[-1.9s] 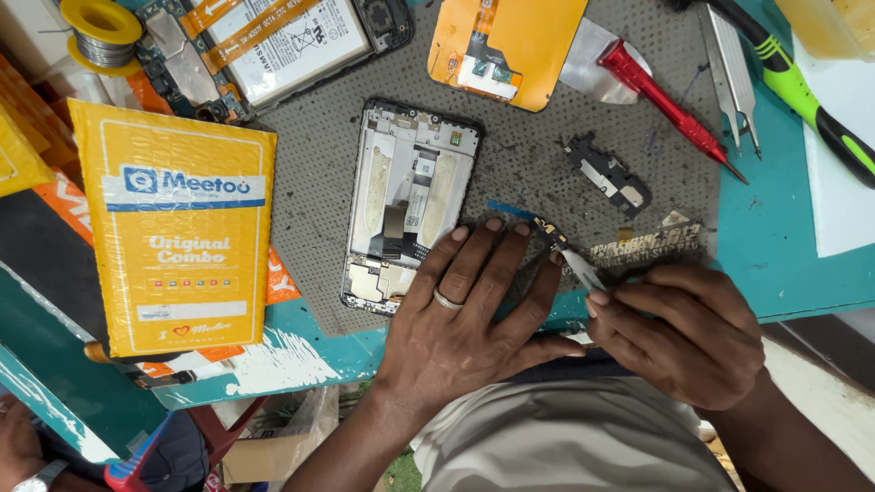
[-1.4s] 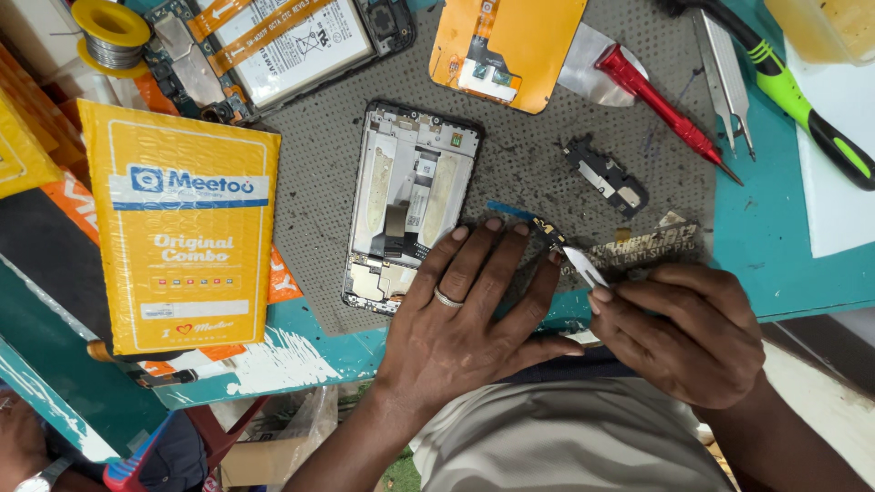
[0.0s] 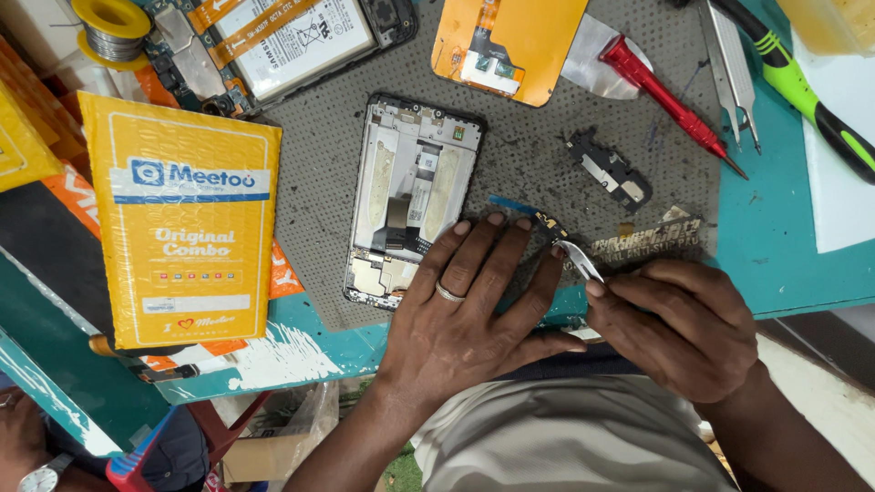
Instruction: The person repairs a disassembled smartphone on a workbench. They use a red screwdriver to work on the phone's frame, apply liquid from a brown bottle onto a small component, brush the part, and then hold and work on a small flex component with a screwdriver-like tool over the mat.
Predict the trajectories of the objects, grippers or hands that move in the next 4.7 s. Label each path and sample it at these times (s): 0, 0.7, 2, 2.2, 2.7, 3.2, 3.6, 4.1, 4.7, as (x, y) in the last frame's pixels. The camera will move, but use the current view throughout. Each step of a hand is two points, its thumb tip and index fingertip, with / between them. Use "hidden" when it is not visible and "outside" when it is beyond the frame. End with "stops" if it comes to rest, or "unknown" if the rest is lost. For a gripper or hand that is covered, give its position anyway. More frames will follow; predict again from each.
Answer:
small silver scraper blade: (581, 261) (585, 259) hidden hidden hidden outside outside outside outside
left hand: (580, 342)/(555, 259) (583, 344)/(552, 259) (596, 488)/(550, 389) outside/(540, 481) outside outside outside outside outside
right hand: (591, 296)/(601, 293) (595, 298)/(601, 288) outside outside outside outside outside outside outside

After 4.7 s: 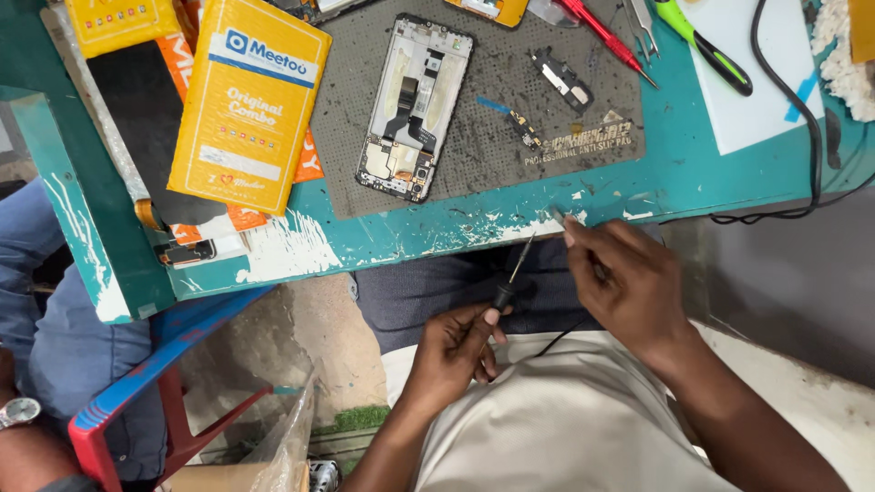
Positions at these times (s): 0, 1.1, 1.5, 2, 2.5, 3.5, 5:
soldering iron with yellow and black handle: (502, 298) (504, 295) (503, 296) (502, 298) (498, 301) (682, 175) (662, 71)
small silver scraper blade: (559, 217) (551, 227) (559, 220) (537, 244) (744, 69) (753, 61) (753, 61)
left hand: (490, 315)/(508, 315) (497, 315)/(506, 312) (494, 313)/(505, 315) (494, 316)/(503, 318) (487, 324)/(499, 316) (645, 225)/(639, 174) (514, 138)/(503, 37)
right hand: (564, 253)/(562, 238) (563, 248)/(560, 227) (563, 248)/(561, 237) (550, 259)/(545, 236) (814, 67)/(819, 62) (743, 223)/(703, 171) (707, 82)/(667, 75)

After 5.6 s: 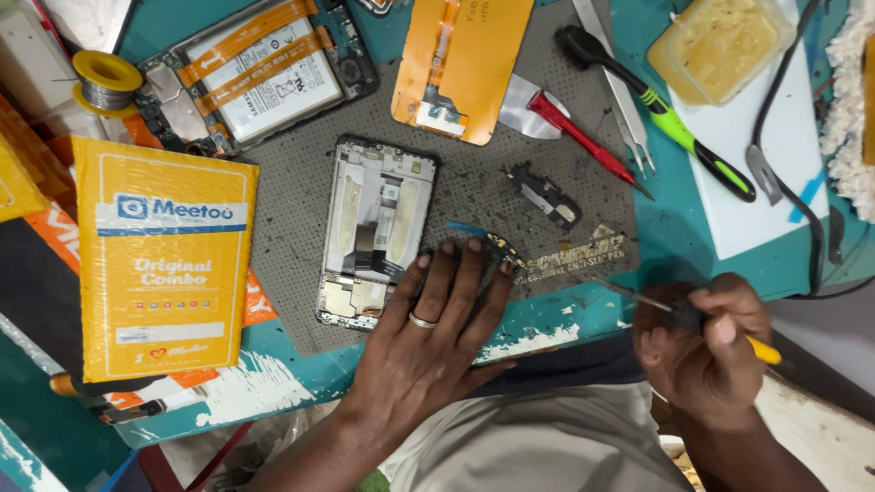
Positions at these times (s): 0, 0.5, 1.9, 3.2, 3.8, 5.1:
soldering iron with yellow and black handle: (688, 320) (582, 280) (565, 276) (571, 281) (566, 274) (567, 273)
left hand: (511, 366)/(500, 266) (483, 296)/(488, 227) (468, 233)/(482, 203) (470, 241)/(484, 213) (470, 240)/(484, 211) (478, 248)/(487, 212)
right hand: (727, 331)/(692, 314) (572, 287)/(595, 273) (560, 289)/(572, 262) (567, 293)/(581, 268) (563, 285)/(576, 258) (561, 282)/(577, 259)

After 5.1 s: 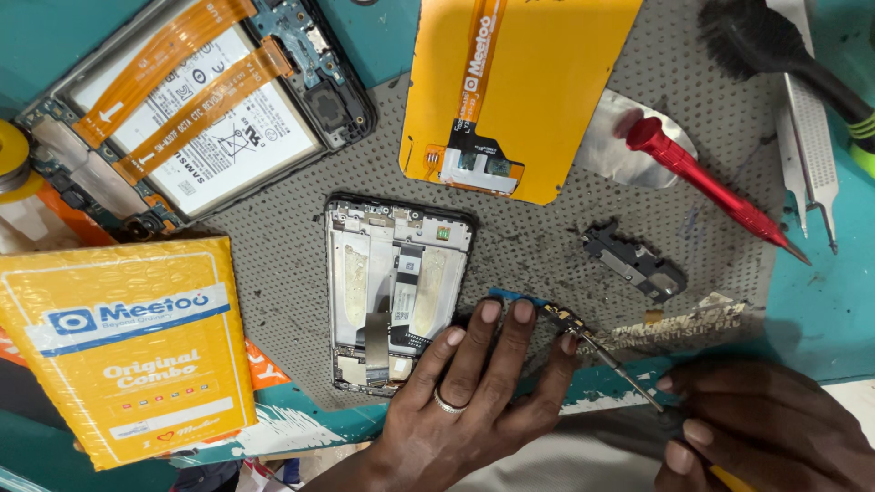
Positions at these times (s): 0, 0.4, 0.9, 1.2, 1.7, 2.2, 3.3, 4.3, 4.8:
soldering iron with yellow and black handle: (675, 424) (674, 423) (673, 422) (670, 421) (677, 427) (677, 426) (672, 419) (752, 438) (769, 412)
small black and gold phone circuit board: (565, 318) (565, 318) (565, 318) (565, 318) (565, 318) (565, 318) (565, 318) (591, 339) (579, 330)
left hand: (552, 384)/(566, 340) (551, 384)/(565, 339) (547, 379)/(565, 340) (549, 379)/(564, 338) (546, 378)/(565, 339) (550, 383)/(568, 342) (547, 380)/(565, 338) (592, 392)/(594, 362) (612, 449)/(571, 380)
right hand: (664, 428)/(694, 414) (665, 434)/(692, 418) (660, 432)/(692, 413) (657, 429)/(690, 415) (666, 438)/(694, 421) (665, 433)/(701, 423) (660, 424)/(692, 408) (754, 436)/(796, 426) (772, 416)/(792, 400)

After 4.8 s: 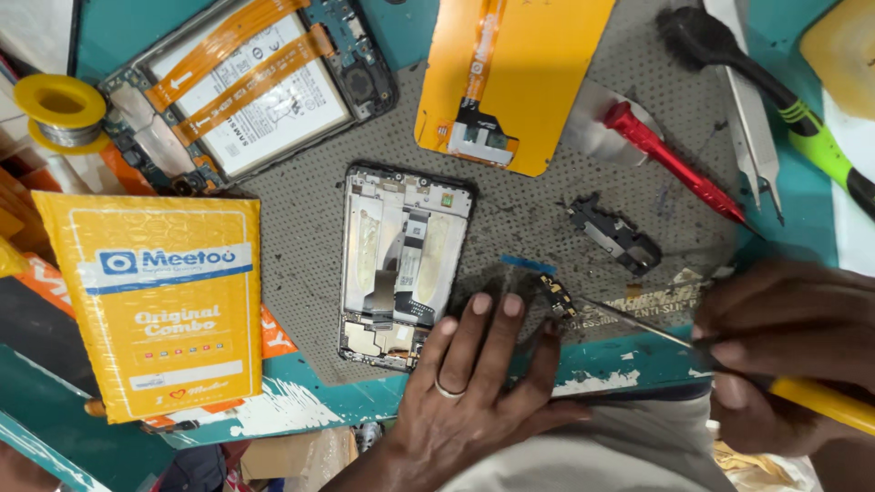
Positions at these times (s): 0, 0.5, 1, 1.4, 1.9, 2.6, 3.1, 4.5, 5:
soldering iron with yellow and black handle: (725, 361) (713, 332) (694, 328) (696, 331) (696, 335) (694, 338) (696, 339) (690, 341) (868, 394)
small black and gold phone circuit board: (558, 297) (562, 291) (561, 291) (561, 291) (561, 291) (561, 291) (561, 291) (561, 291) (565, 313)
left hand: (586, 409)/(547, 335) (589, 403)/(555, 318) (579, 399)/(557, 318) (581, 399)/(559, 318) (582, 402)/(563, 317) (587, 400)/(561, 319) (592, 404)/(563, 322) (588, 404)/(559, 324) (575, 374)/(554, 344)
right hand: (728, 366)/(743, 346) (727, 338)/(730, 314) (701, 328)/(701, 310) (705, 326)/(703, 313) (703, 336)/(702, 323) (701, 337)/(699, 324) (702, 339)/(706, 324) (699, 340)/(700, 331) (857, 417)/(847, 379)

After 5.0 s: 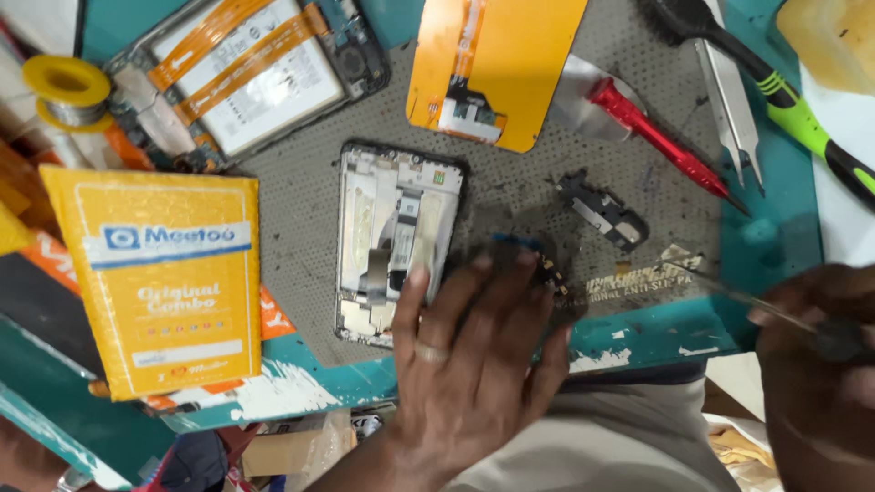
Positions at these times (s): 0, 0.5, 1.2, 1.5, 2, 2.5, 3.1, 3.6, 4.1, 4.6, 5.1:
soldering iron with yellow and black handle: (841, 340) (819, 369) (811, 370) (800, 366) (671, 386) (648, 364) (644, 357) (644, 362) stops
small black and gold phone circuit board: (551, 275) (568, 309) (561, 298) (558, 295) (550, 286) stops
left hand: (560, 330)/(537, 295) (591, 390)/(578, 354) (549, 407)/(548, 374) (547, 401)/(549, 367) (538, 395)/(549, 335) (516, 365)/(539, 311) (520, 348)/(544, 299) (517, 347)/(542, 302) (521, 351)/(542, 301) stops
right hand: (830, 361)/(822, 329) (846, 392)/(855, 353) (831, 379)/(847, 351) (822, 380)/(836, 350) (663, 390)/(688, 383) (637, 370)/(664, 361) (634, 369)/(656, 354) (633, 372)/(657, 360) (634, 377)/(658, 362) stops

